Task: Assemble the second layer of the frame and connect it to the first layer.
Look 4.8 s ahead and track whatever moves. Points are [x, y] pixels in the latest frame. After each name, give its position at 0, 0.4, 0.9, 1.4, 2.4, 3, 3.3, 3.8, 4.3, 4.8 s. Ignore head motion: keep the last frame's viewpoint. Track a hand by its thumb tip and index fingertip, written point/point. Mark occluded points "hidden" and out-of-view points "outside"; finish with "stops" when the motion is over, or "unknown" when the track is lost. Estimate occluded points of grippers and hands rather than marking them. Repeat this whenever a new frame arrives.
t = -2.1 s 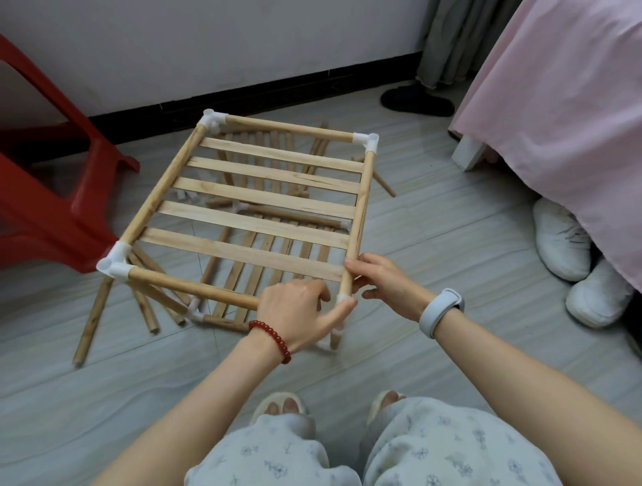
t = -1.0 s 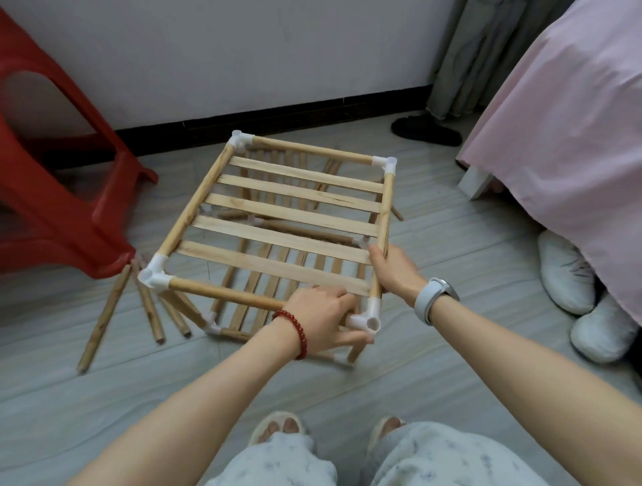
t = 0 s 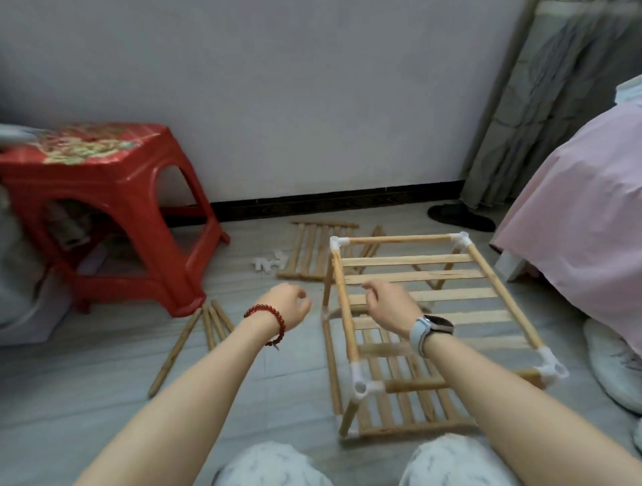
wooden rod: [176, 353] [176, 353] [175, 342] [176, 310] [311, 184] [337, 186] stops
wooden rod: [224, 318] [224, 318] [219, 324] [229, 307] [380, 215] [385, 215] [383, 215] [383, 215] [384, 218] [380, 226]
left hand: [309, 294]/[304, 293] [148, 341]/[149, 335] [170, 360]/[162, 356] [185, 330]/[186, 329] [324, 205]/[324, 202] [338, 206]/[336, 202] [333, 210]/[333, 206] [339, 182]/[336, 196] [341, 192]/[339, 202] [337, 213]/[318, 204]
right hand: [370, 289]/[361, 283] [229, 317]/[227, 309] [234, 345]/[239, 339] [244, 326]/[245, 326] [375, 241]/[373, 241] [377, 241]/[374, 242] stops

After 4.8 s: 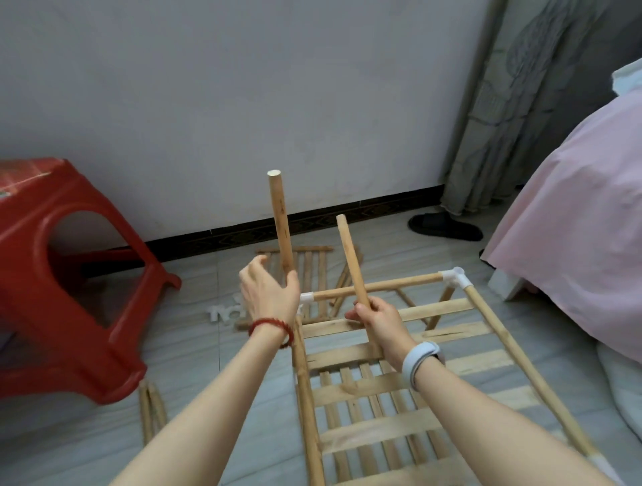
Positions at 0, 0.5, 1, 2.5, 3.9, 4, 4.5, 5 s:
wooden rod: [357, 281] [511, 222] [536, 216] [496, 209] hidden hidden [495, 226] [495, 226]
wooden rod: [145, 413] [145, 413] [145, 413] [145, 413] [136, 435] [120, 434] [157, 436] outside
wooden rod: [159, 406] [159, 406] [159, 406] [159, 406] [196, 409] [198, 401] [343, 369] [475, 448]
left hand: [296, 271]/[271, 258] [431, 294]/[413, 262] [438, 300]/[419, 267] [399, 288]/[392, 276] [154, 458]/[143, 453] [148, 446]/[145, 440] [251, 459]/[237, 445] outside
right hand: [358, 306]/[351, 304] [490, 231]/[489, 225] [508, 226]/[508, 222] [453, 270]/[459, 259] [195, 443]/[201, 444] [196, 432]/[199, 432] [333, 429]/[334, 427] outside

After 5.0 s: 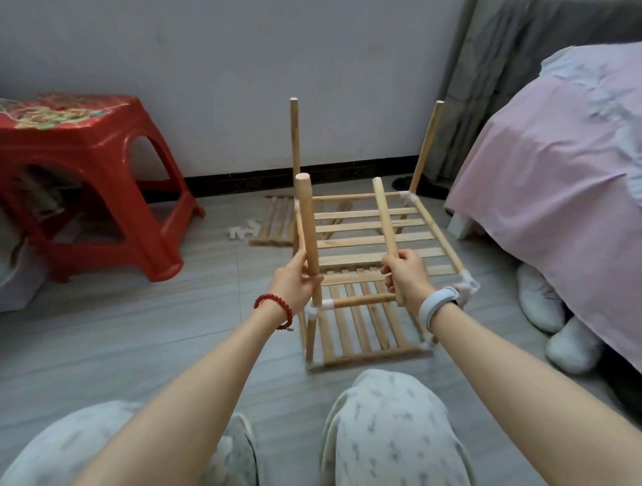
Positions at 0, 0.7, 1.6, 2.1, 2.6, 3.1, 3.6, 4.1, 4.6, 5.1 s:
wooden rod: [310, 240] [319, 243] [315, 244] [317, 245] [285, 215] stops
wooden rod: [389, 240] [366, 258] [366, 259] [375, 257] [499, 237] [535, 238] [478, 224] [471, 224] [473, 228] [476, 231]
left hand: [321, 275]/[321, 257] [319, 280]/[319, 262] [325, 251]/[323, 272] [327, 260]/[328, 274] [403, 294]/[397, 289] [405, 285]/[412, 272] [389, 277]/[393, 260] [389, 279]/[394, 262] [391, 278]/[392, 258] [347, 277]/[346, 265]
right hand: [385, 258]/[384, 258] [374, 285]/[379, 284] [373, 287]/[376, 287] [381, 280]/[374, 284] [477, 257]/[475, 254] [485, 260]/[491, 255] [450, 258]/[452, 252] [443, 257]/[447, 254] [451, 253]/[452, 254] [392, 275]/[393, 286]

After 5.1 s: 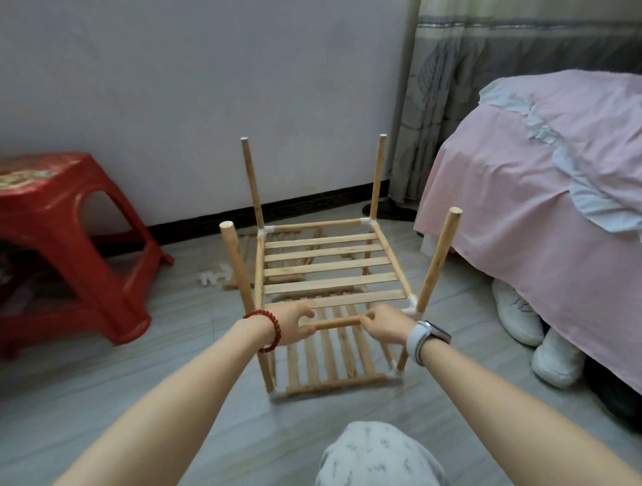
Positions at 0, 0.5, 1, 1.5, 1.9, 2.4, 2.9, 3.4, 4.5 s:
white plastic corner connector: hidden hidden hidden hidden hidden hidden [214, 354] [214, 343] [258, 206]
white plastic corner connector: hidden hidden hidden hidden hidden hidden [184, 368] [171, 349] [170, 241]
white plastic corner connector: hidden hidden hidden hidden hidden [199, 331] [200, 348] stops
left hand: [315, 325]/[314, 310] [73, 335]/[87, 329] [145, 331]/[148, 322] [188, 326]/[175, 312] [185, 327]/[175, 313] [161, 359]/[168, 340] [187, 378]/[191, 356] [171, 351]/[169, 343] [194, 230]/[205, 225]
right hand: [362, 316]/[365, 326] [134, 331]/[145, 340] [195, 299]/[198, 293] [194, 280]/[201, 263] [188, 288]/[193, 283] [173, 355]/[179, 350] [196, 350]/[203, 339] [200, 339]/[201, 327] [248, 199]/[243, 190]

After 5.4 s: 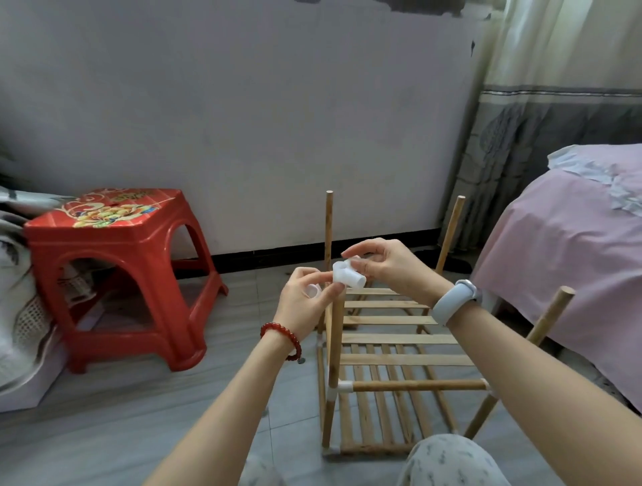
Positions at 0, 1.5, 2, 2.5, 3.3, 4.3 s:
wooden rod: [539, 331] [539, 331] [539, 331] [552, 329] [506, 336] [500, 338]
white plastic corner connector: [346, 274] [346, 273] [312, 254] stops
white plastic corner connector: [313, 291] [294, 271] [529, 229] outside [550, 272] [525, 279]
left hand: [340, 280]/[336, 271] [265, 218]/[309, 232] [453, 206]/[457, 210] [564, 306]/[563, 305] [507, 313]/[513, 303] [506, 311]/[510, 302]
right hand: [348, 257]/[339, 254] [324, 280]/[320, 250] [510, 220]/[515, 214] outside/[636, 270] [548, 264]/[537, 268] [515, 268]/[519, 273]

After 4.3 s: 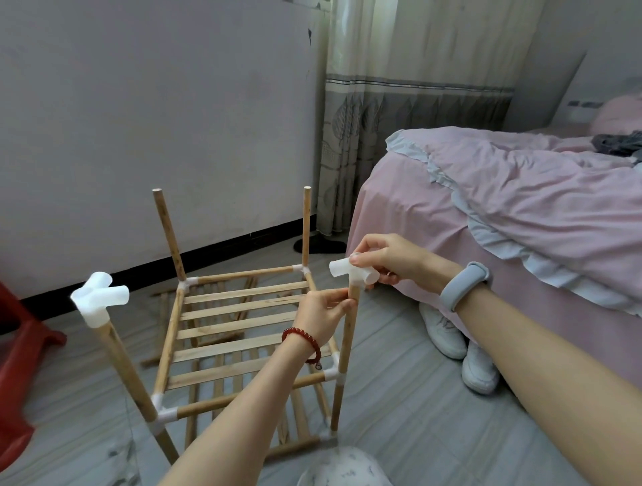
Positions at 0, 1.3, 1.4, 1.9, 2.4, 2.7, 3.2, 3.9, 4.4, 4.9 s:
slatted wooden rack frame: [246, 336] [246, 336] [246, 336] [246, 336] [246, 336] [246, 336] [246, 336] [253, 335] [299, 339] [319, 329]
wooden rod: [128, 373] [128, 373] [128, 373] [128, 373] [128, 373] [128, 373] [128, 373] [114, 385] [354, 380] [390, 360]
white plastic corner connector: [127, 475] [127, 475] [127, 475] [127, 475] [127, 475] [120, 476] outside [231, 358] [374, 252] [317, 222]
left hand: [352, 299]/[356, 288] [355, 300]/[360, 291] [357, 301]/[361, 291] [168, 337]/[178, 330] outside outside outside [141, 366]/[156, 365] [359, 365]/[360, 360] [291, 266]/[287, 269]
right hand: [348, 258]/[352, 263] [347, 251]/[363, 271] [349, 250]/[362, 271] [192, 289]/[192, 298] outside [114, 480]/[110, 452] outside/[94, 479] [227, 355]/[227, 368] [381, 251]/[370, 246] [323, 218]/[317, 199]

